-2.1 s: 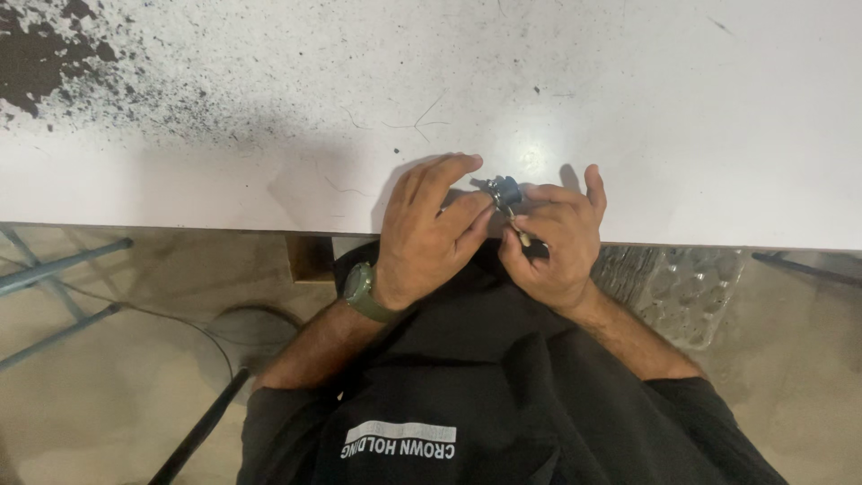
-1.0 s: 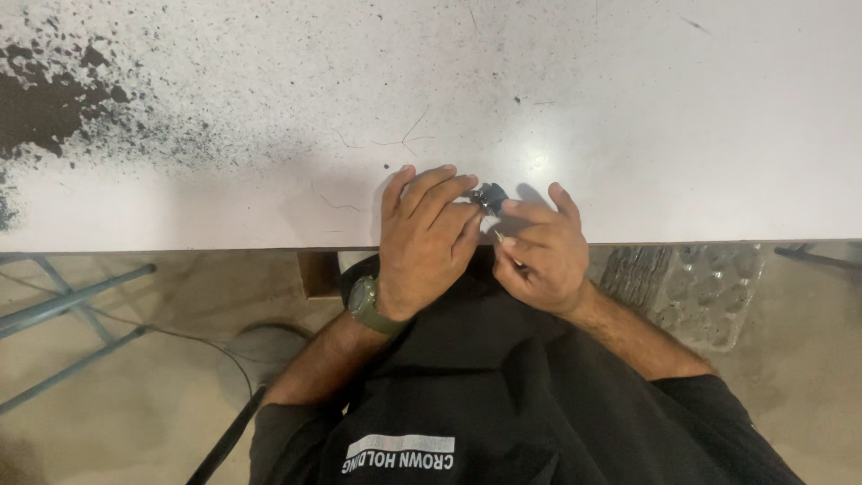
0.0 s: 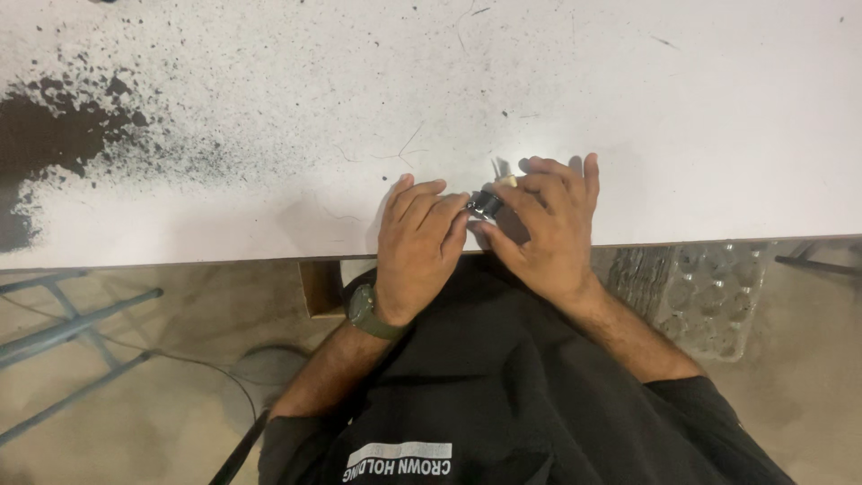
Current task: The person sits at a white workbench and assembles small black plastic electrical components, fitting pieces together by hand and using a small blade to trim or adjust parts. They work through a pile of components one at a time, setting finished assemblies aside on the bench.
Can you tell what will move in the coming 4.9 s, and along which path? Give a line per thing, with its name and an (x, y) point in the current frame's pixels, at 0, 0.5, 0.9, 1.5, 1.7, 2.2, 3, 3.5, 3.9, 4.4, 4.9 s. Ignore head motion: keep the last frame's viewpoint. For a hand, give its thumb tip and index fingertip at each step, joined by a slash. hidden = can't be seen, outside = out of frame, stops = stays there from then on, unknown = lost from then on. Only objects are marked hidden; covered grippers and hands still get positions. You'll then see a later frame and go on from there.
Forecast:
small blade with taped handle: (508, 178) (506, 188) (496, 191) (505, 243) (509, 242) (500, 237) (597, 159) (528, 180) (529, 178) (507, 168) (518, 182)
small black plastic component: (485, 205) (483, 209) (477, 215) (489, 212) (491, 213) (488, 212) outside stops
small black plastic component: hidden hidden hidden hidden hidden outside outside outside outside (486, 194) (497, 201)
left hand: (464, 215)/(461, 196) (462, 224)/(461, 215) (464, 215)/(460, 209) (476, 226)/(467, 221) (479, 227)/(470, 222) (479, 226)/(471, 220) (252, 215)/(238, 204) outside outside (477, 215)/(484, 175) (461, 227)/(451, 161)
right hand: (489, 228)/(501, 190) (482, 227)/(498, 202) (476, 233)/(489, 204) (494, 239)/(507, 231) (498, 237)/(508, 231) (498, 242)/(502, 231) (606, 162)/(624, 145) (535, 191)/(539, 184) (538, 189)/(537, 189) (492, 224)/(498, 181) (497, 222)/(513, 192)

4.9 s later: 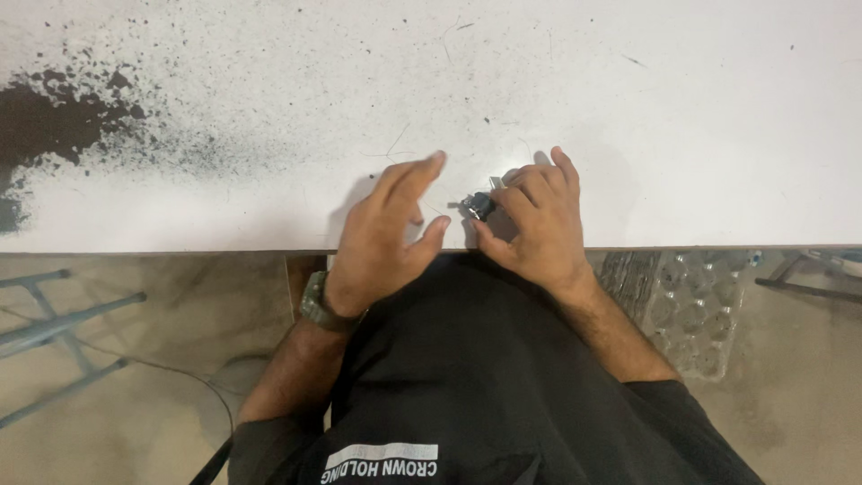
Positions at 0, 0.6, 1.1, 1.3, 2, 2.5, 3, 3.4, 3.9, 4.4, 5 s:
small blade with taped handle: (500, 187) (538, 194) (574, 201) (508, 233) (492, 237) (486, 239) (484, 241) (489, 240) (512, 176) (496, 187) (495, 192)
left hand: (443, 227)/(434, 162) (464, 223)/(459, 218) (479, 234)/(455, 207) (471, 225)/(460, 206) (462, 221)/(456, 208) (466, 225)/(463, 213) (459, 224)/(455, 213) (456, 225)/(455, 212) (455, 201)/(450, 178) (449, 216)/(448, 209) (447, 220)/(440, 214)
right hand: (479, 226)/(494, 197) (472, 222)/(493, 198) (549, 211)/(568, 198) (507, 237)/(526, 223) (485, 232)/(490, 222) (478, 234)/(484, 225) (484, 238)/(487, 236) (483, 231)/(481, 228) (489, 222)/(498, 193) (473, 223)/(485, 198) (477, 233)/(485, 206)

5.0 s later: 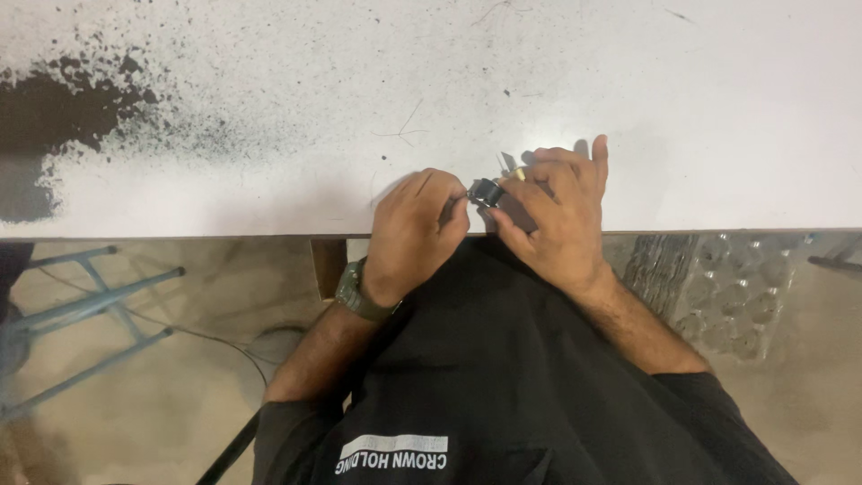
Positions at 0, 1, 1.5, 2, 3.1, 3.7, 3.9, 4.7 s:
small blade with taped handle: (516, 171) (653, 125) (652, 115) (635, 116) (531, 161) (515, 215) (506, 221) (503, 223)
small black plastic component: (485, 193) (641, 86) outside hidden hidden hidden hidden hidden
small black plastic component: outside outside (486, 75) (456, 159) (487, 179) (485, 183) stops
left hand: (464, 202)/(457, 196) (465, 178)/(453, 158) outside (460, 178)/(467, 142) (480, 202)/(468, 194) (475, 203)/(473, 193) (471, 205)/(470, 197) (470, 202)/(466, 199)
right hand: (497, 215)/(505, 186) (633, 129)/(649, 114) (650, 125)/(666, 108) (633, 140)/(626, 128) (503, 204)/(518, 176) (510, 212)/(522, 202) (501, 217)/(505, 210) (496, 218)/(499, 212)

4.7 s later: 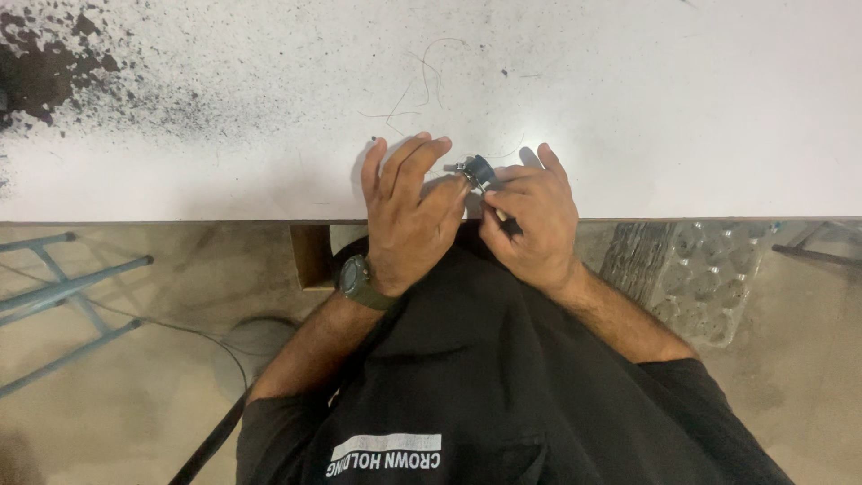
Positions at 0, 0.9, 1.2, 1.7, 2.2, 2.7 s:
small blade with taped handle: (497, 209) (491, 195) (510, 133) (497, 145) stops
left hand: (463, 187)/(459, 184) (455, 187)/(449, 177) (460, 177)/(465, 141) (445, 183)/(445, 175) (462, 189)/(463, 183) (435, 191)/(432, 183)
right hand: (489, 204)/(494, 198) (495, 200)/(491, 194) (489, 186)/(498, 150) (475, 193)/(486, 162) stops

